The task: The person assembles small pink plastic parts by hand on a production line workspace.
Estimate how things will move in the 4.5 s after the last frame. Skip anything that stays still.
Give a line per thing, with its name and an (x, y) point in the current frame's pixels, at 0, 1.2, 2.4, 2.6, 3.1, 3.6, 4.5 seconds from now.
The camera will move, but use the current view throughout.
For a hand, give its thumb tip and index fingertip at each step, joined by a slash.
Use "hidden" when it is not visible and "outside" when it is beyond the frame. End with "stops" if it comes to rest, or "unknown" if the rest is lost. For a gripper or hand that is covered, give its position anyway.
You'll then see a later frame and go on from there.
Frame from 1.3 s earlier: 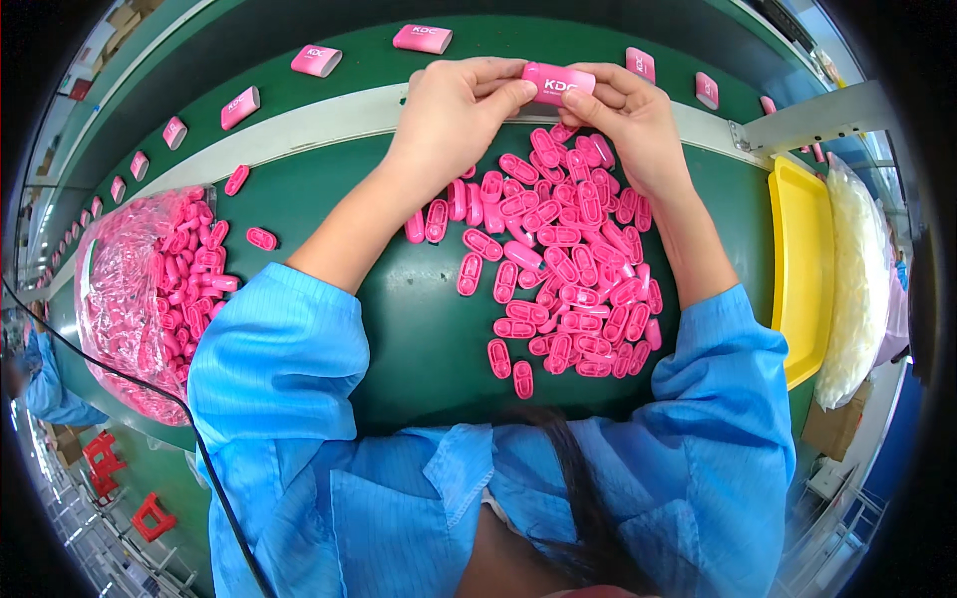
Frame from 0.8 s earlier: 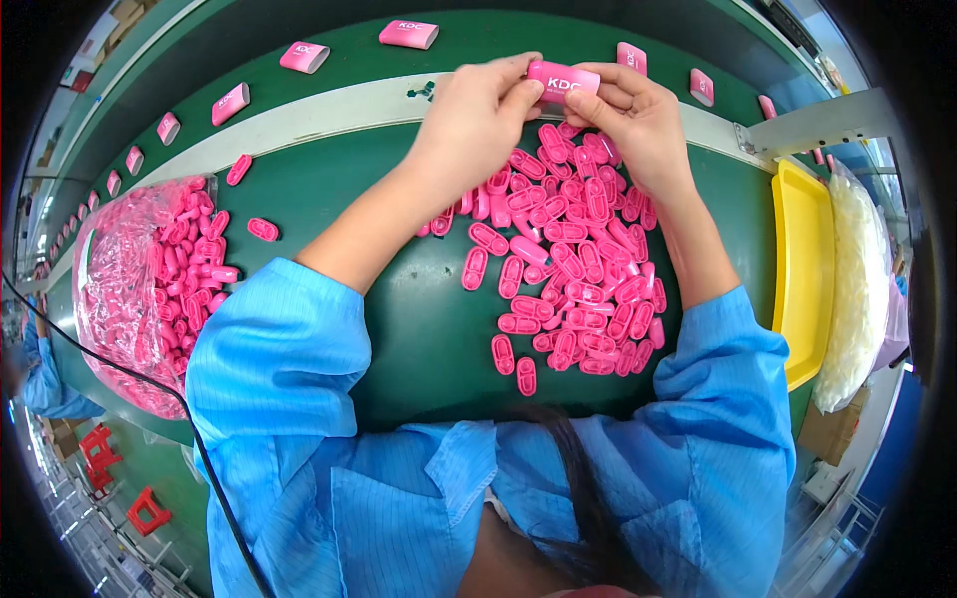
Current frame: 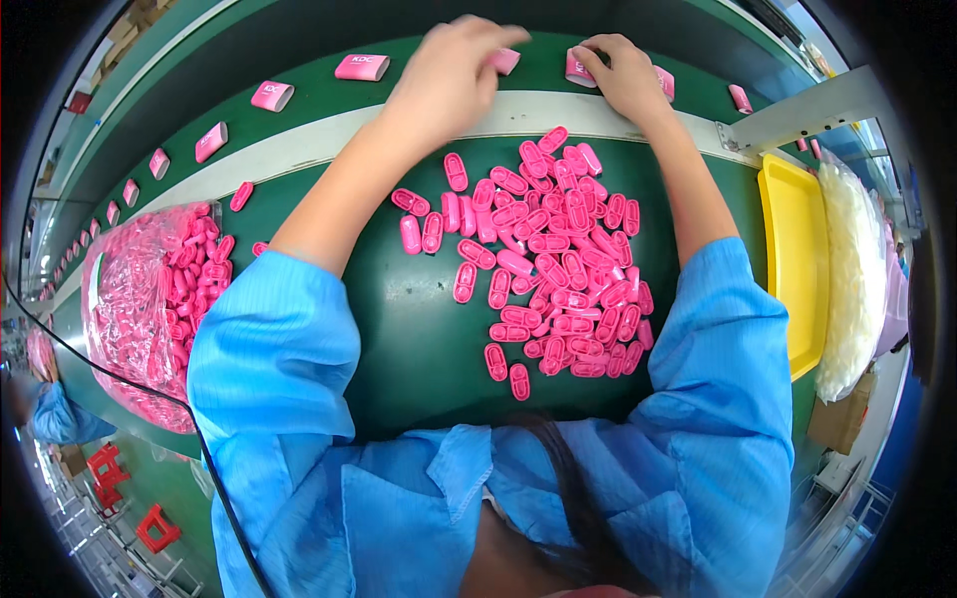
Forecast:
pink KDC case: (501, 60) (389, 69) stops
pink KDC case: (583, 67) (542, 98) (493, 59) stops
pink KDC case: (664, 82) (664, 82) (614, 68) (586, 86) (554, 106) stops
small pink oval cap: (553, 139) (553, 139) (553, 139) (544, 126) (522, 95) stops
small pink oval cap: (532, 157) (512, 93) hidden hidden hidden hidden hidden
left hand: (494, 59)/(510, 32) (516, 102)/(513, 84) (529, 150)/(537, 112) (537, 142)/(535, 109) (522, 98)/(524, 87) (526, 111)/(526, 85) (528, 105)/(523, 80)
right hand: (577, 52)/(586, 47) (553, 110)/(552, 88) (615, 63)/(619, 57) (592, 89)/(584, 76) (560, 114)/(553, 97) (565, 112)/(557, 92) (560, 112)/(561, 82)

